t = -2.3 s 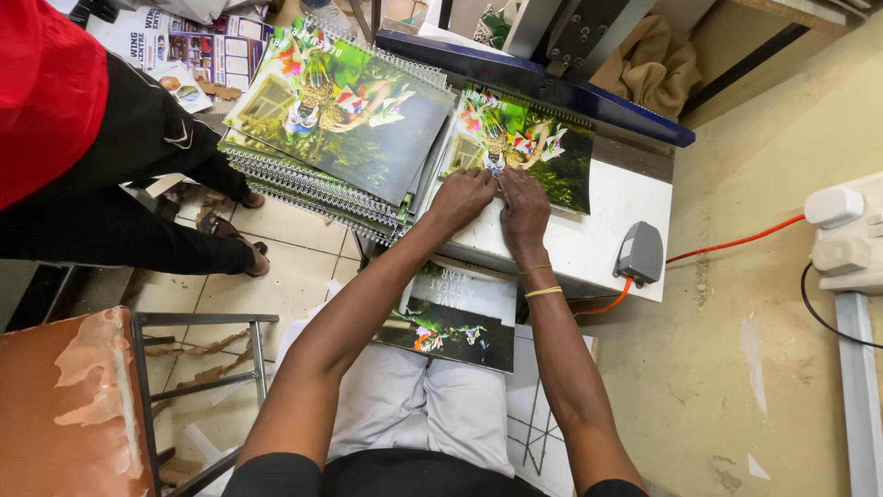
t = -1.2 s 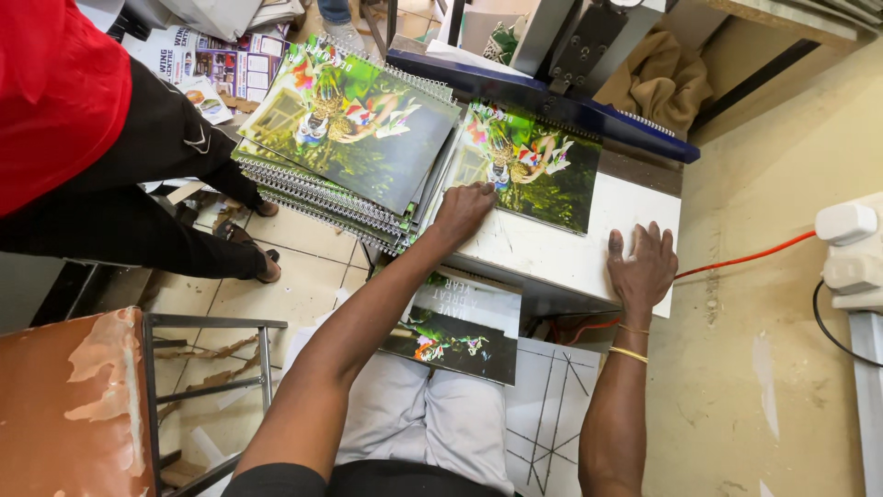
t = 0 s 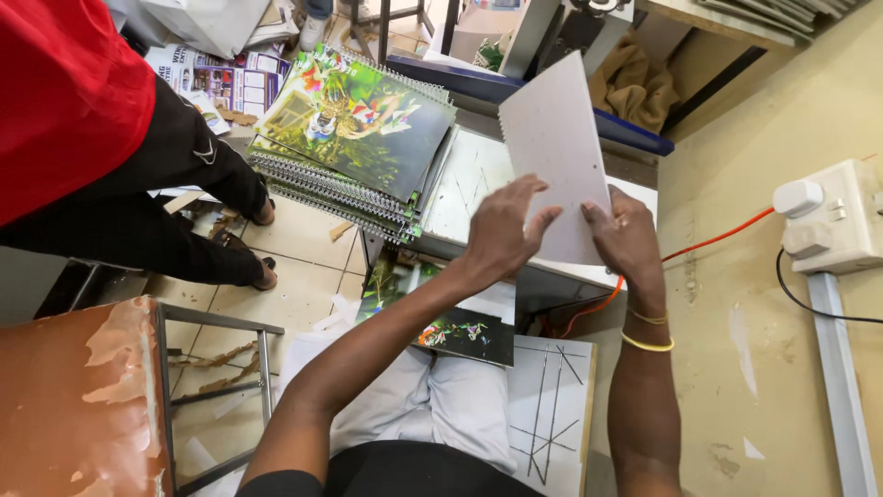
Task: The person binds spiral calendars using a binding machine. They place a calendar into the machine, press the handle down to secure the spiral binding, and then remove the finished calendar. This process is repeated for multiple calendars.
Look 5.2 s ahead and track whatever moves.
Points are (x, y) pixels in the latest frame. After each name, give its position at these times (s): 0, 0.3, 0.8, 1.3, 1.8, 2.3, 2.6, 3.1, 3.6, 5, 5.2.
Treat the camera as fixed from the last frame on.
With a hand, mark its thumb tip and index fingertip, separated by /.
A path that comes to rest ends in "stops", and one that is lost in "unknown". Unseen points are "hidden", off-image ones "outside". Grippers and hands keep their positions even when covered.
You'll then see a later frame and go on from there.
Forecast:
spiral-bound 2026 calendar: (556, 159) (550, 200) (552, 195) (574, 203) (575, 191) (566, 188) (562, 196) (674, 211) (596, 241) (449, 311) (449, 311)
spiral-bound 2026 calendar: (356, 121) (356, 121) (356, 121) (356, 121) (356, 121) (356, 121) (356, 121) (356, 121) (356, 121) (353, 154) (408, 184)
left hand: (560, 209)/(545, 187) (576, 197)/(557, 193) (568, 192)/(560, 190) (585, 210)/(571, 188) (609, 270)/(602, 191) (576, 253)/(597, 211) (493, 242)/(510, 193) (581, 288)/(585, 243) (495, 249)/(513, 256) (394, 179)/(397, 177) (362, 200)/(376, 198)
right hand: (579, 203)/(582, 191) (563, 216)/(562, 181) (585, 206)/(559, 190) (595, 222)/(581, 197) (618, 212)/(601, 187) (613, 210)/(596, 188) (599, 222)/(594, 202) (690, 301)/(704, 268) (595, 339)/(607, 297) (450, 272)/(458, 240) (467, 235)/(506, 190)

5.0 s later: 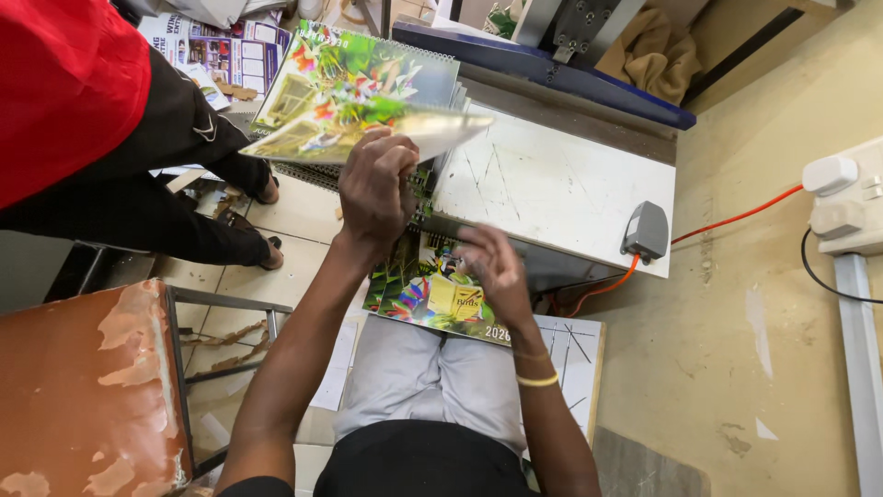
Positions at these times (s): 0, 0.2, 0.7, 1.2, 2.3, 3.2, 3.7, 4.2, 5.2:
spiral-bound 2026 calendar: (366, 134) (426, 166) (555, 177) (577, 185) (531, 173) (528, 136) stops
left hand: (412, 161)/(415, 158) (383, 184)/(397, 181) (445, 123)/(427, 103) (546, 154)/(556, 154) (507, 113)/(514, 114) (513, 104)/(506, 82) (501, 193)/(510, 157) (502, 184)/(508, 165) (500, 181)/(509, 163)
right hand: (466, 256)/(473, 223) (485, 217)/(524, 170) (641, 176)/(641, 169) (565, 164)/(577, 157) (571, 130)/(572, 132) (550, 110)/(563, 95) (548, 111)/(560, 98) (516, 215)/(526, 194) (627, 195)/(648, 193)

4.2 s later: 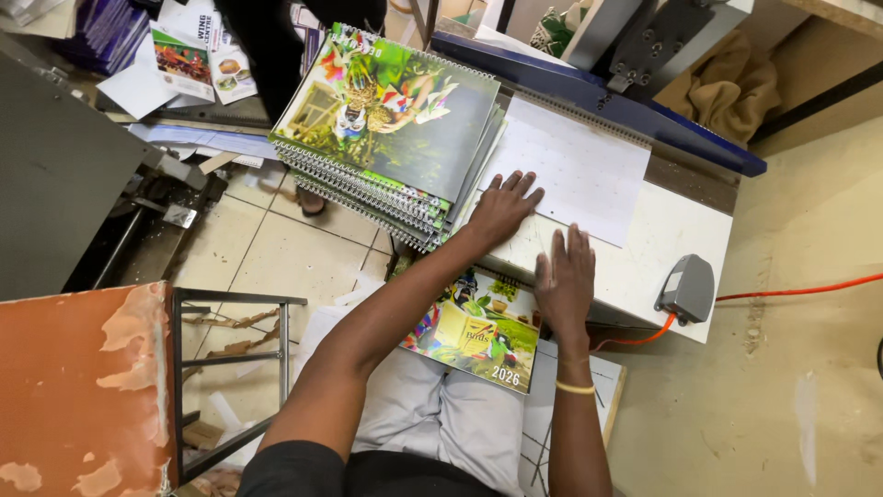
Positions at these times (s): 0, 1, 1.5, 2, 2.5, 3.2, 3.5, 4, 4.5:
spiral-bound 2026 calendar: (568, 168) (569, 168) (568, 169) (571, 169) (550, 249) (605, 159) (575, 172) stops
left hand: (531, 212)/(542, 192) (530, 209)/(542, 191) (529, 212)/(539, 195) (536, 207)/(540, 188) (495, 292)/(517, 271) (534, 322)/(540, 303) (515, 296)/(519, 290) (544, 201)/(546, 199) (533, 200)/(537, 202)
right hand: (541, 255)/(557, 232) (672, 245)/(697, 243) (711, 250)/(721, 243) (568, 201)/(565, 207) (546, 301)/(531, 309) (654, 207)/(649, 193) (563, 219)/(550, 197) (553, 207)/(549, 189) (559, 240)/(561, 225)

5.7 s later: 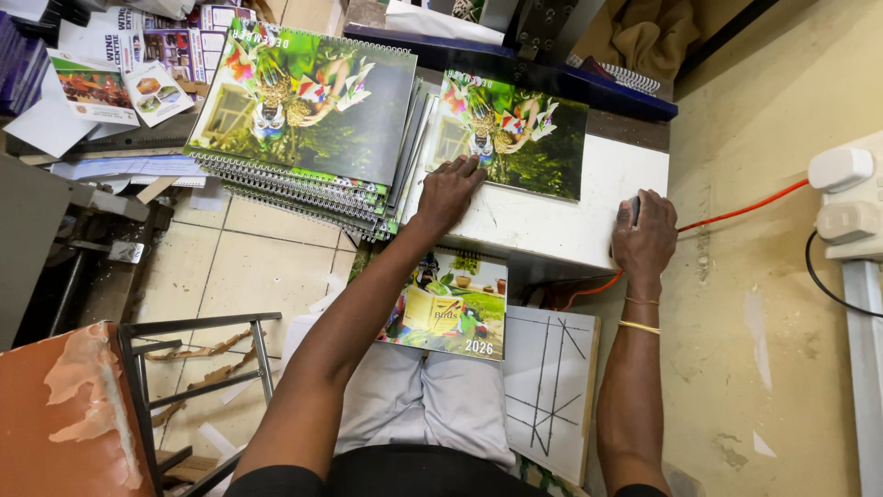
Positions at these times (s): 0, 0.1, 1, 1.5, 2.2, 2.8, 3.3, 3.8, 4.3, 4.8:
spiral-bound 2026 calendar: (510, 137) (512, 136) (542, 148) (529, 182) (532, 187) (530, 183) (515, 181) (507, 178) (536, 188) (675, 238)
left hand: (479, 179)/(482, 176) (480, 179)/(483, 175) (561, 196)/(550, 181) (550, 190)/(541, 185) (540, 212)/(534, 182) (539, 225)/(525, 173) (529, 233)/(498, 169) (518, 226)/(492, 168) (460, 196)/(478, 159) (550, 305)/(547, 239)
right hand: (625, 202)/(640, 192) (629, 204)/(653, 183) (565, 173)/(564, 156) (583, 178)/(535, 175) (547, 188)/(534, 191) (555, 182)/(540, 175) (536, 179)/(508, 176) (538, 172)/(521, 181) (567, 201)/(567, 206) (722, 324)/(728, 262)

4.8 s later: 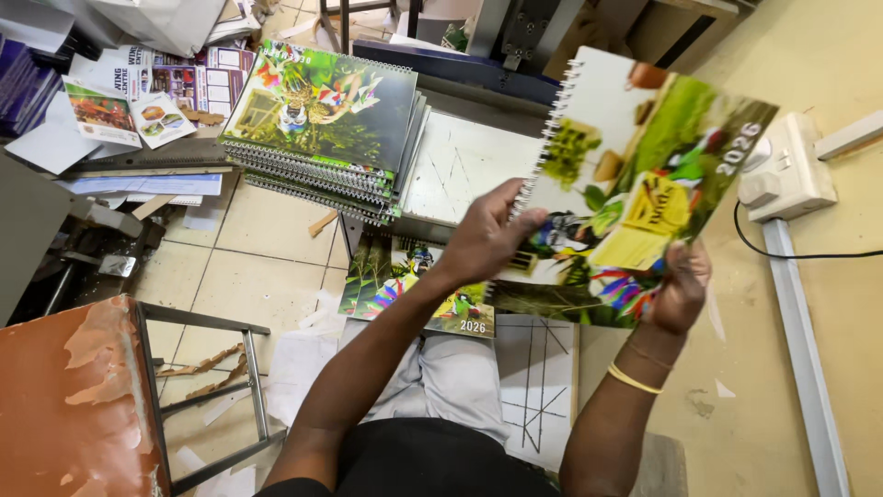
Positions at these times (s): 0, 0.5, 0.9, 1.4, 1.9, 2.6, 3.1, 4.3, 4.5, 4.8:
spiral-bound 2026 calendar: (635, 191) (458, 305) (431, 301) (430, 291) stops
spiral-bound 2026 calendar: (322, 106) (322, 106) (322, 106) (318, 104) (316, 9) (546, 158) (523, 161) (485, 160) (487, 137) (488, 138)
left hand: (547, 211)/(539, 179) (457, 213)/(454, 192) (345, 191)/(347, 182) (395, 173)/(381, 151) outside/(282, 7) (507, 141)/(512, 89) (480, 135)/(495, 132) (464, 102)/(475, 94) (461, 130)/(470, 120) (464, 123)/(470, 97)
right hand: (676, 245)/(675, 204) (468, 349)/(469, 346) (435, 347)/(420, 355) (393, 326)/(381, 329) (434, 274)/(423, 266) (522, 139)/(531, 130) (535, 151)/(549, 136) (519, 123)/(525, 130) (529, 113)/(534, 120) (525, 107)/(524, 103)

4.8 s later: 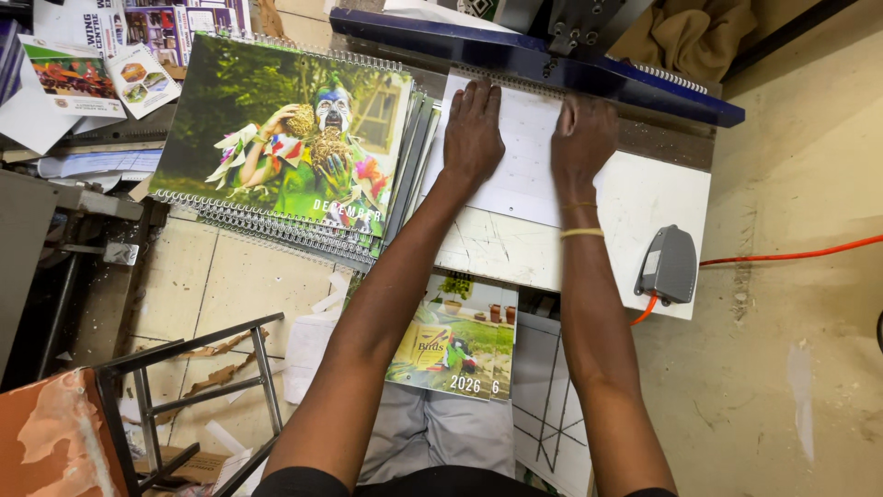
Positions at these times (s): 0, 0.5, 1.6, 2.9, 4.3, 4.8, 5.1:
spiral-bound 2026 calendar: (516, 149) (519, 148) (516, 156) (519, 158) (645, 106) (526, 193) (513, 156)
left hand: (485, 123)/(495, 86) (504, 112)/(490, 74) (487, 208)/(498, 185) (488, 212)/(499, 190) (450, 232)/(456, 223) (442, 188)/(440, 117) (456, 213)/(478, 179)
right hand: (571, 105)/(570, 99) (544, 118)/(558, 89) (486, 262)/(517, 228) (670, 234)/(695, 218) (610, 237)/(621, 214) (499, 230)/(486, 211) (500, 216)/(482, 202)

